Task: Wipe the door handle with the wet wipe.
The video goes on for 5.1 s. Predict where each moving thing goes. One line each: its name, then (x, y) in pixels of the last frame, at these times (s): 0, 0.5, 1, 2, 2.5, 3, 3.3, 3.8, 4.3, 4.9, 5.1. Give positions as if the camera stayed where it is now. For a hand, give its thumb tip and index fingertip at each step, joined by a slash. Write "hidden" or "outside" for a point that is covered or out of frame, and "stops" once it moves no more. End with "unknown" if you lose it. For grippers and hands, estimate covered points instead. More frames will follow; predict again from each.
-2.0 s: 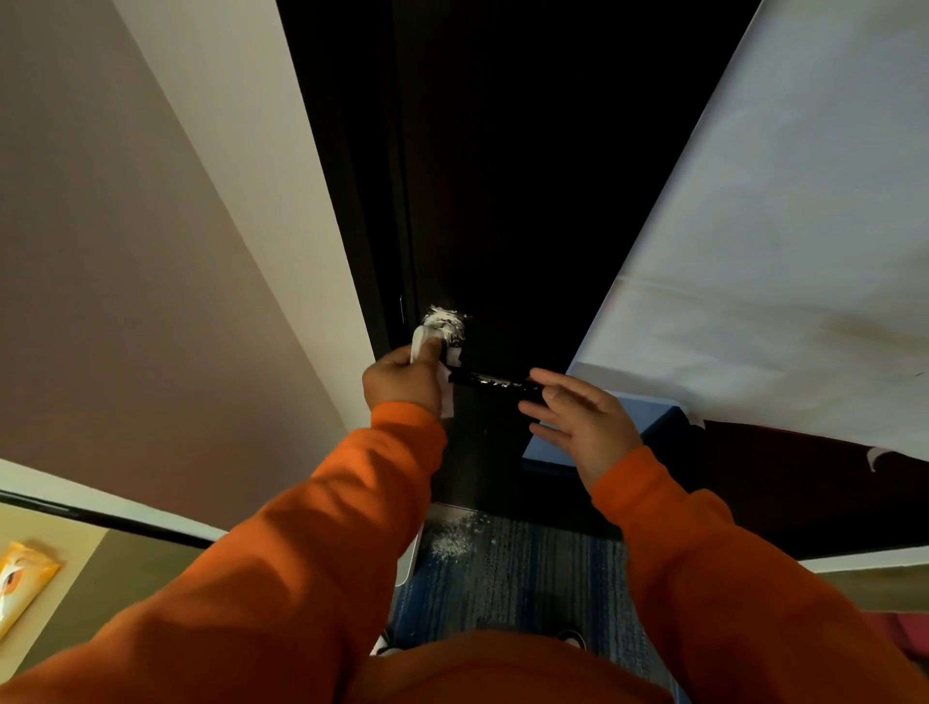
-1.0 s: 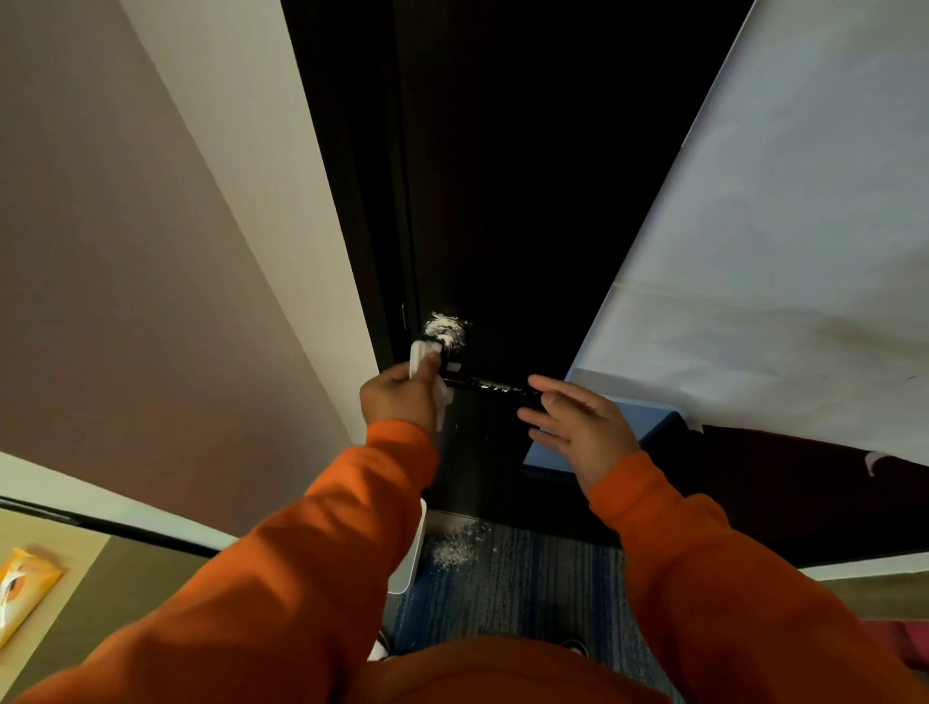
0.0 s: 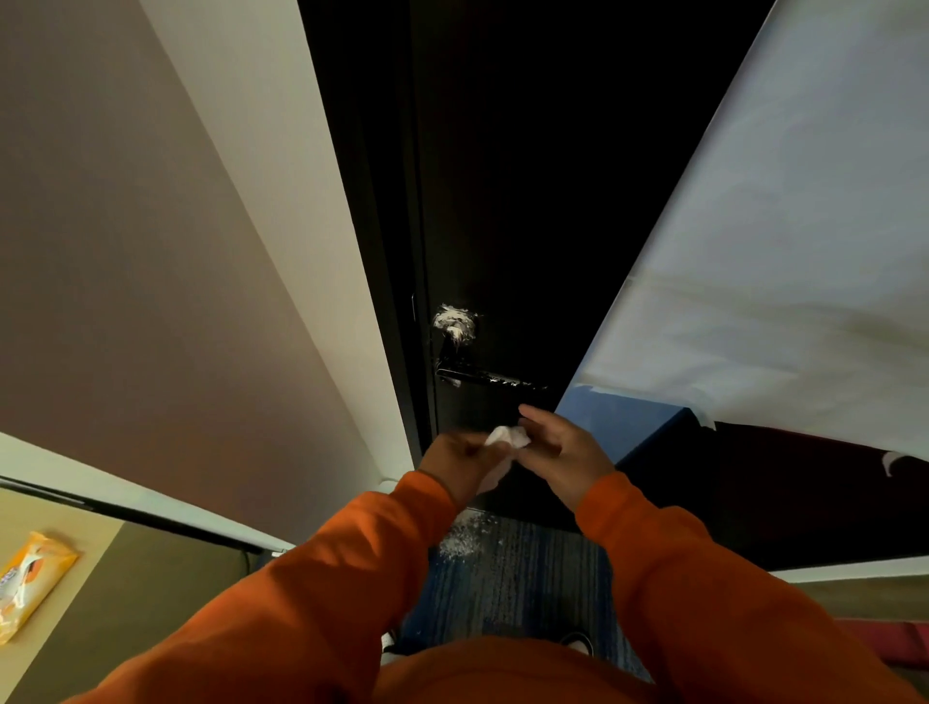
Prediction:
white wet wipe: (504, 444) (508, 462) (541, 428) (462, 383) (447, 348) (455, 343) (453, 335) (460, 338) (491, 374) (436, 363) (436, 348)
left hand: (505, 443)/(509, 448) (490, 428)/(496, 423) (556, 473)/(566, 457) (423, 376)/(433, 368) (423, 371)/(431, 362) (425, 370)/(433, 360) (422, 370)/(430, 358) (426, 373)/(433, 361) (413, 381)/(421, 367) (427, 375)/(433, 369) (423, 379)/(431, 370)
right hand: (515, 454)/(518, 409) (517, 467)/(522, 458) (546, 435)/(536, 435) (466, 364)/(463, 361) (443, 363)/(446, 356) (447, 357)/(453, 333) (450, 356)/(454, 332) (452, 355)/(460, 333) (507, 360)/(497, 361) (444, 373)/(434, 354) (446, 359)/(445, 338)

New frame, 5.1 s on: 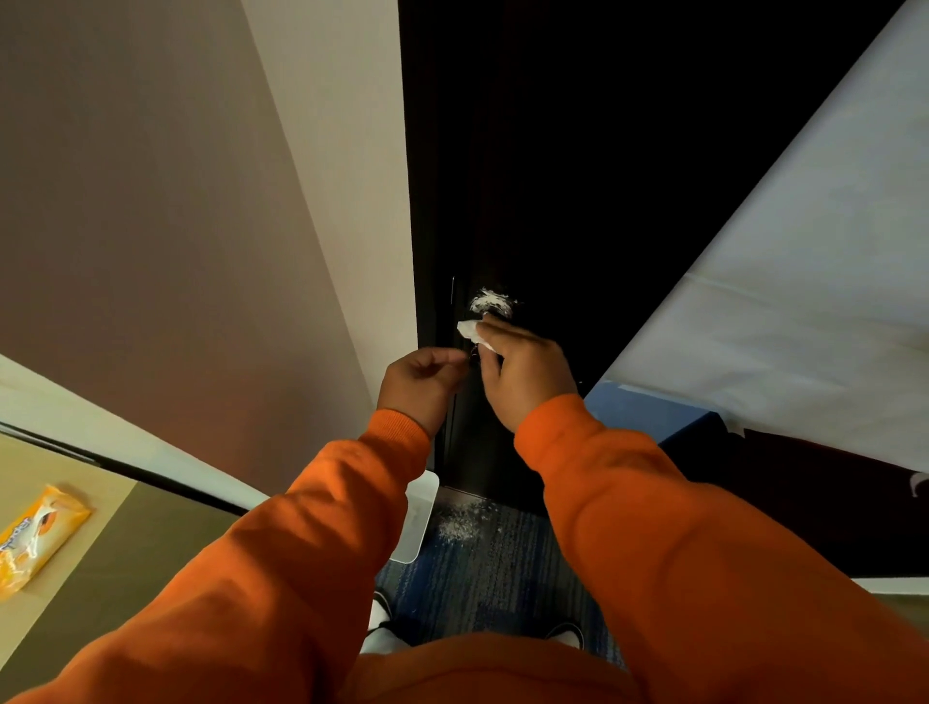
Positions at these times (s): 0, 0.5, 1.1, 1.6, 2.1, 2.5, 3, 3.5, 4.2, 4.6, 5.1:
white wet wipe: (473, 332) (529, 385) (487, 426) (463, 397) (489, 336) (486, 332) (493, 319) (494, 319) (494, 315) (472, 368) (487, 333)
left hand: (457, 363)/(465, 354) (469, 387)/(478, 368) (469, 417)/(465, 409) (458, 393)/(462, 389) (479, 347)/(487, 331) (493, 335)/(490, 334) (491, 317)/(491, 321) (489, 314)/(490, 322) (498, 317)/(496, 326) (477, 345)/(475, 353) (467, 301)/(474, 309)
right hand: (483, 345)/(482, 323) (551, 362)/(544, 347) (527, 427)/(516, 399) (499, 434)/(469, 379) (565, 386)/(540, 350) (567, 379)/(545, 364) (556, 379)/(540, 368) (563, 374)/(548, 360) (567, 370)/(548, 358) (573, 358)/(555, 347) (486, 330)/(495, 293)

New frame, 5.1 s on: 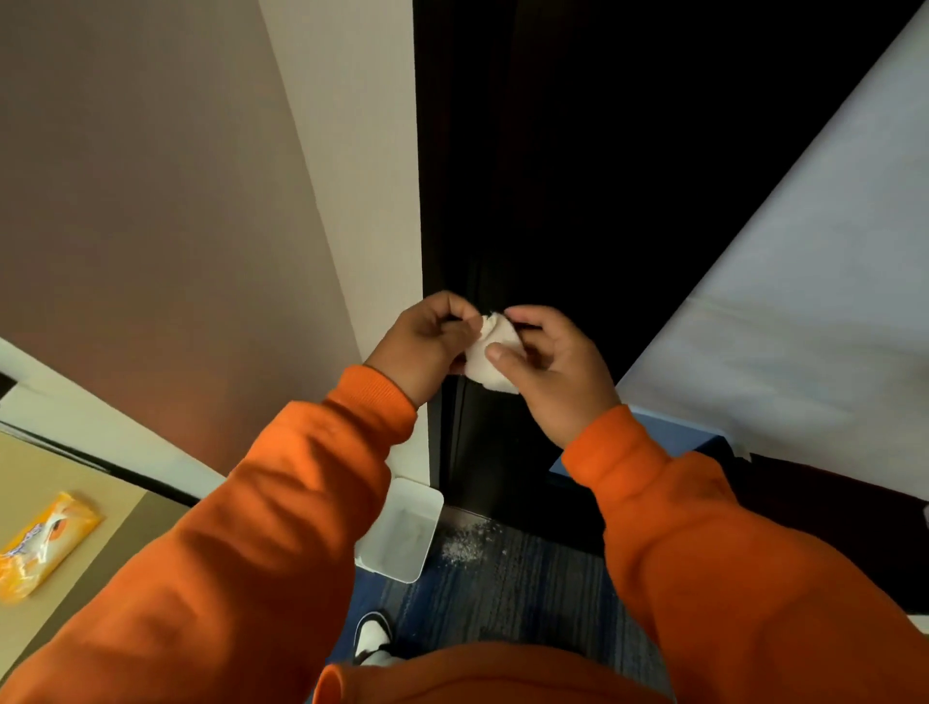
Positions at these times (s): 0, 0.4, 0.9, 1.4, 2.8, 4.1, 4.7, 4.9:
white wet wipe: (493, 351) (571, 373) (517, 349) (507, 348) (496, 341) (503, 350) (476, 341) (471, 342)
left hand: (475, 320)/(481, 328) (449, 354)/(460, 357) (477, 360)/(482, 354) (471, 369)/(480, 354) (463, 351)/(480, 352) (475, 364)/(484, 352) (478, 363)/(491, 352) (471, 362)/(481, 351)
right hand: (492, 349)/(502, 313) (576, 373)/(588, 369) (505, 346)/(511, 354) (509, 346)/(504, 352) (500, 347)/(496, 329) (506, 359)/(501, 351) (490, 361)/(478, 332) (489, 363)/(474, 332)

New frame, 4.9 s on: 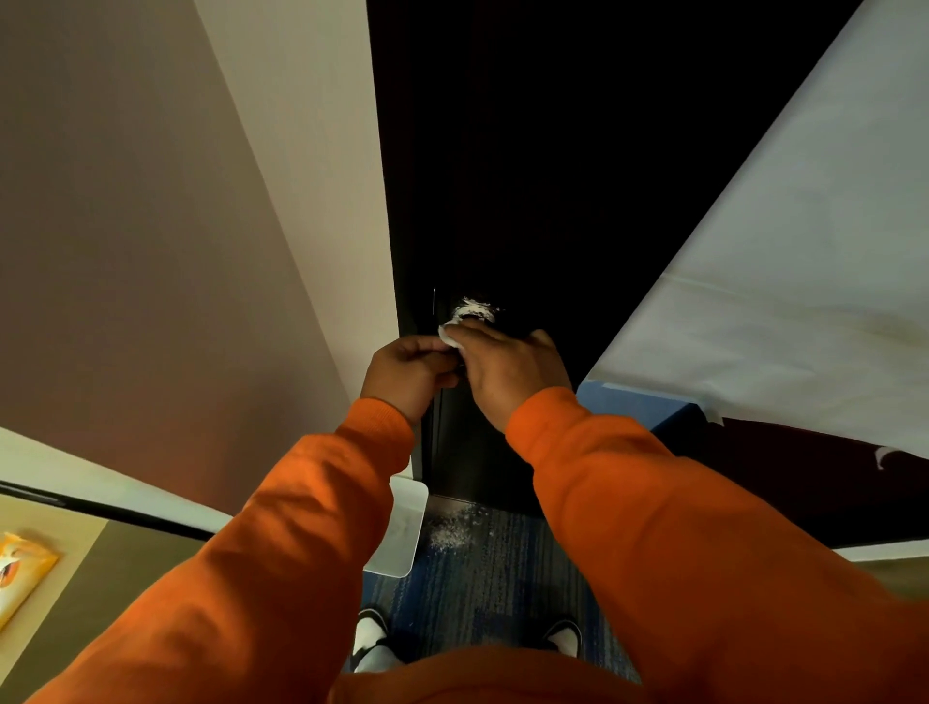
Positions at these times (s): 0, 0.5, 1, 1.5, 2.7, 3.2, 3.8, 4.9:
white wet wipe: (449, 334) (514, 350) (441, 342) (467, 360) (456, 331) (465, 329) (464, 332) (476, 331)
left hand: (450, 355)/(459, 343) (450, 360)/(456, 346) (424, 358)/(435, 347) (457, 377)/(434, 347) (464, 330)/(465, 324) (471, 326)/(472, 319) (467, 335)/(468, 327) (487, 337)/(480, 332)
right hand: (468, 354)/(450, 323) (524, 360)/(514, 336) (465, 355)/(432, 319) (482, 369)/(467, 336) (545, 366)/(535, 352) (546, 363)/(540, 340) (570, 370)/(562, 344) (580, 381)/(572, 353)

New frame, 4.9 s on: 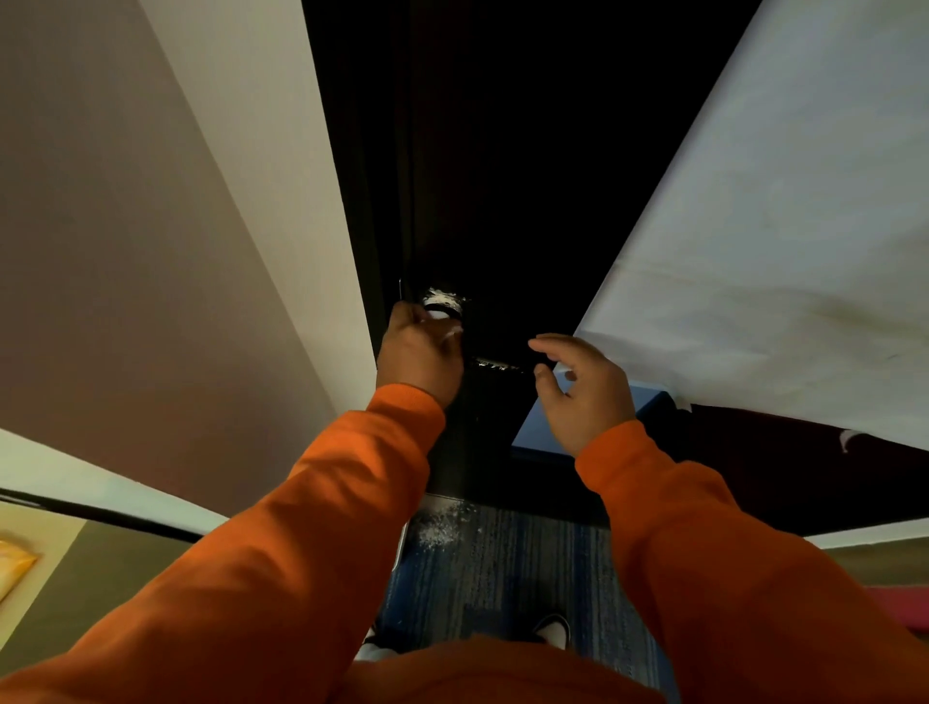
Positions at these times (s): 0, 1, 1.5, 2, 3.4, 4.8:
white wet wipe: (443, 321) (462, 393) (458, 336) (458, 337) (441, 373) (450, 315)
left hand: (453, 327)/(447, 322) (451, 398)/(459, 379) (417, 335)/(426, 336) (422, 340)/(431, 343) (401, 358)/(413, 349) (434, 348)/(429, 329)
right hand: (542, 366)/(534, 339) (456, 407)/(463, 380) (459, 341)/(451, 346) (458, 348)/(449, 357) (449, 368)/(434, 380) (457, 304)/(460, 295)

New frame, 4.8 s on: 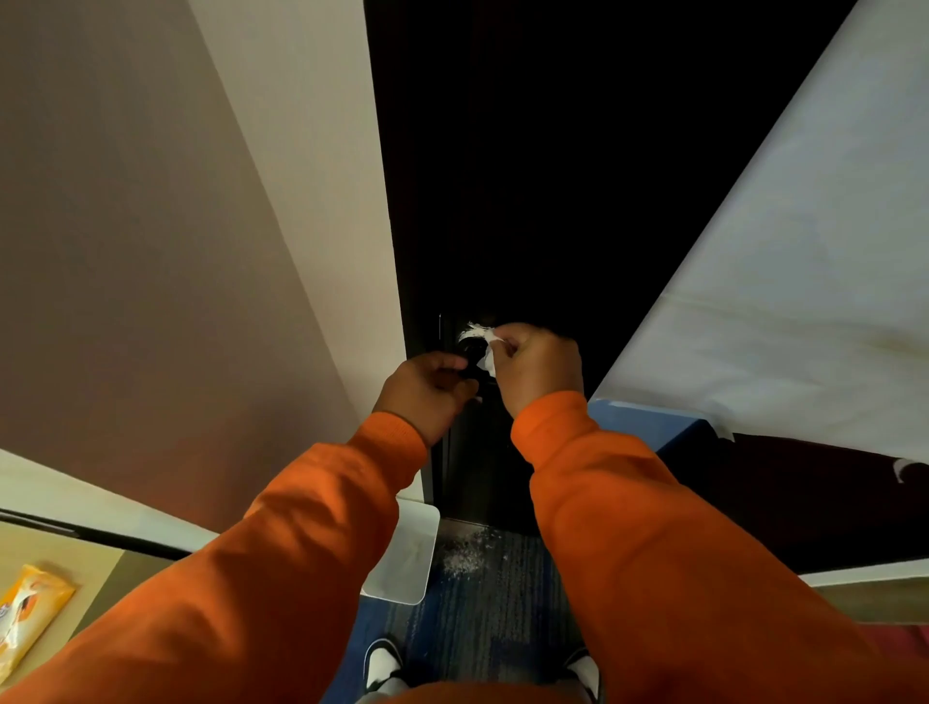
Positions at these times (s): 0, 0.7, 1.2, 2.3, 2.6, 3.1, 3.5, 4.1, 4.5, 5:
white wet wipe: (489, 348) (494, 356) (495, 358) (484, 348) (475, 346) (490, 359) (494, 361) (501, 365) (493, 375) (464, 395)
left hand: (474, 382)/(468, 363) (473, 385)/(470, 363) (472, 389)/(470, 365) (466, 384)/(467, 370) (468, 385)/(468, 370) (469, 395)/(468, 371) (466, 395)/(467, 373) (488, 352)/(486, 332) (472, 372)/(470, 366) (471, 381)/(469, 362)
right hand: (496, 338)/(498, 329) (503, 342)/(501, 343) (504, 344)/(499, 341) (496, 349)/(490, 345) (496, 341)/(486, 348) (507, 344)/(494, 353) (510, 345)/(501, 347) (511, 344)/(508, 320) (524, 368)/(519, 362) (494, 364)/(487, 357)

